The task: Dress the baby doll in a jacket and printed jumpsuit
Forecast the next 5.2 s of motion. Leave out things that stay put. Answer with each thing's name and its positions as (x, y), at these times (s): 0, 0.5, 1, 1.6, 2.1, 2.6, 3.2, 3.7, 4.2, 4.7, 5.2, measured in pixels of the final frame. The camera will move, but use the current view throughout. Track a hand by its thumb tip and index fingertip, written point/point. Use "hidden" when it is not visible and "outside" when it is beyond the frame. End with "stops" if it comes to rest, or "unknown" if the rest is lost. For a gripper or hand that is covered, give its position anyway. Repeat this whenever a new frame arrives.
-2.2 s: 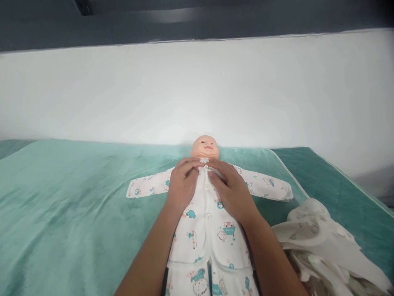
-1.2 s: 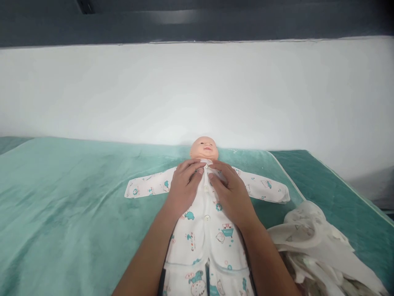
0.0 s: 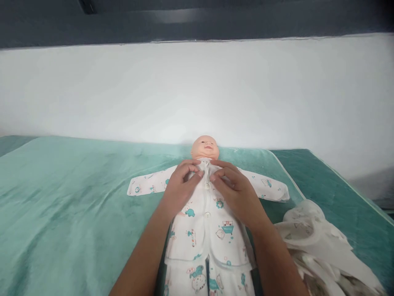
left hand: (201, 172)/(202, 178) (204, 178)/(205, 188) (206, 190)/(209, 187) (208, 189)/(207, 193) (209, 186)/(208, 192) (209, 188)/(206, 194) (210, 190)/(206, 184) (207, 186)/(203, 189) (213, 215)/(208, 212) (211, 212)/(205, 214) (207, 214)/(204, 214)
right hand: (214, 178)/(213, 185) (208, 189)/(209, 192) (214, 189)/(211, 192) (213, 188)/(211, 194) (214, 188)/(212, 192) (212, 187)/(212, 192) (212, 188)/(209, 195) (215, 178)/(219, 186) (217, 193)/(227, 210) (211, 214)/(225, 231) (218, 218)/(230, 230)

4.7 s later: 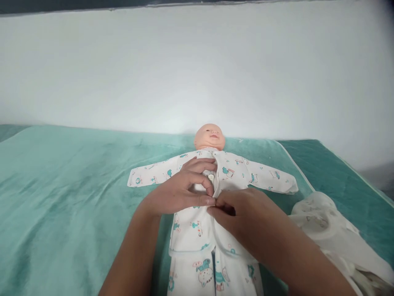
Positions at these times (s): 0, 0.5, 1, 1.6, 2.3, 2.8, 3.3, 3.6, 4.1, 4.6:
left hand: (219, 205)/(212, 206) (214, 206)/(211, 207) (217, 207)/(214, 207) (215, 216)/(212, 211) (209, 212)/(209, 211) (215, 213)/(216, 211) (214, 211)/(218, 201) (222, 183)/(223, 180) (217, 177)/(218, 163) (207, 168)/(203, 170)
right hand: (218, 207)/(234, 225) (226, 210)/(240, 224) (228, 212)/(244, 221) (228, 208)/(234, 220) (227, 212)/(238, 224) (221, 210)/(238, 223) (224, 203)/(232, 213) (234, 176)/(238, 186) (224, 174)/(231, 185) (225, 177)/(233, 185)

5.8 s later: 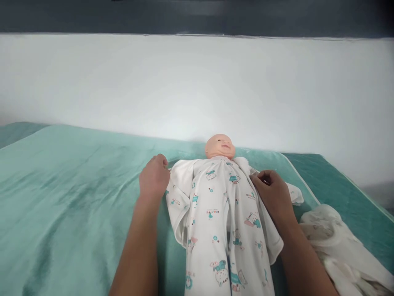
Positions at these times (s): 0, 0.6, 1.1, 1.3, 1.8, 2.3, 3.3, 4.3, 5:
white printed baby jacket: (183, 197) (184, 210) (271, 204) (271, 205) (182, 205) (183, 201) (187, 210) (267, 209) (267, 209)
baby doll: (220, 148) (220, 148) (220, 148) (220, 148) (218, 149) (226, 148) (221, 149) (233, 147) (224, 147)
left hand: (161, 170)/(166, 167) (196, 168)/(203, 163) (181, 167)/(186, 163) (177, 167)/(181, 163) (178, 167)/(180, 164) (173, 169)/(177, 163) (187, 174)/(188, 170) (215, 170)/(224, 165) (257, 181)/(255, 179)
right hand: (252, 176)/(256, 178) (247, 173)/(243, 167) (248, 166)/(245, 165) (251, 165)/(249, 159) (189, 175)/(187, 171) (191, 174)/(189, 172) (197, 170)/(193, 166) (262, 173)/(259, 171) (264, 171)/(257, 173)

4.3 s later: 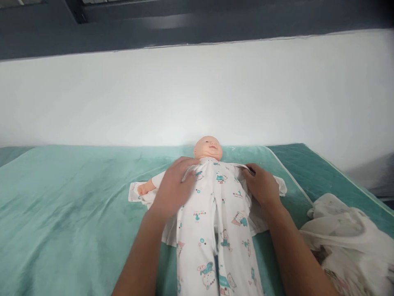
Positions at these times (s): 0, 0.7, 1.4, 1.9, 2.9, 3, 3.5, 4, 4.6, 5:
white printed baby jacket: (254, 206) (252, 205) (252, 202) (247, 200) (266, 201) stops
white printed baby trousers: (215, 228) (215, 228) (215, 228) (215, 228) (205, 225) (205, 224) (207, 238) (211, 269) (215, 271) (216, 280)
baby doll: (208, 150) (207, 148) (195, 150) (179, 145) (199, 156) stops
left hand: (192, 175)/(202, 168) (240, 179)/(240, 177) (233, 180)/(236, 178) (216, 163)/(222, 164) (188, 166)/(192, 162) (184, 168)/(188, 164) (200, 180)/(194, 181) (196, 181)/(194, 179) (184, 208)/(180, 209) (190, 219)/(177, 220)
right hand: (245, 170)/(244, 169) (247, 168)/(241, 170) (248, 167)/(245, 173) (255, 166)/(250, 170) (224, 168)/(221, 160) (219, 170)/(214, 163) (205, 185)/(208, 171) (223, 179)/(227, 190) (232, 217)/(236, 215) (228, 232)/(243, 230)

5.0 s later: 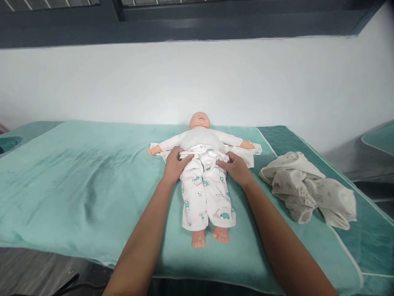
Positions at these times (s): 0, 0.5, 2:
white printed baby trousers: (206, 189) (208, 200) (208, 190)
left hand: (192, 155)/(184, 157) (187, 158)/(184, 160) (189, 166)/(185, 169)

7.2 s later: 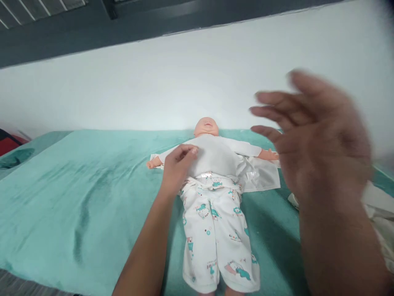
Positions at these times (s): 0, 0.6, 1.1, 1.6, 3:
white printed baby trousers: (217, 230) (216, 226) (217, 224) (217, 222) (214, 199)
baby doll: (210, 155) (210, 155) (210, 155) (210, 155) (208, 147)
left hand: (196, 148)/(197, 151) (202, 195)/(193, 188) (200, 191)/(192, 193) (199, 188)/(190, 192) (204, 182)/(195, 190)
right hand: (295, 123)/(275, 89) (212, 176)/(229, 188) (226, 188)/(241, 200) (230, 209)/(238, 202) (224, 168)/(231, 173)

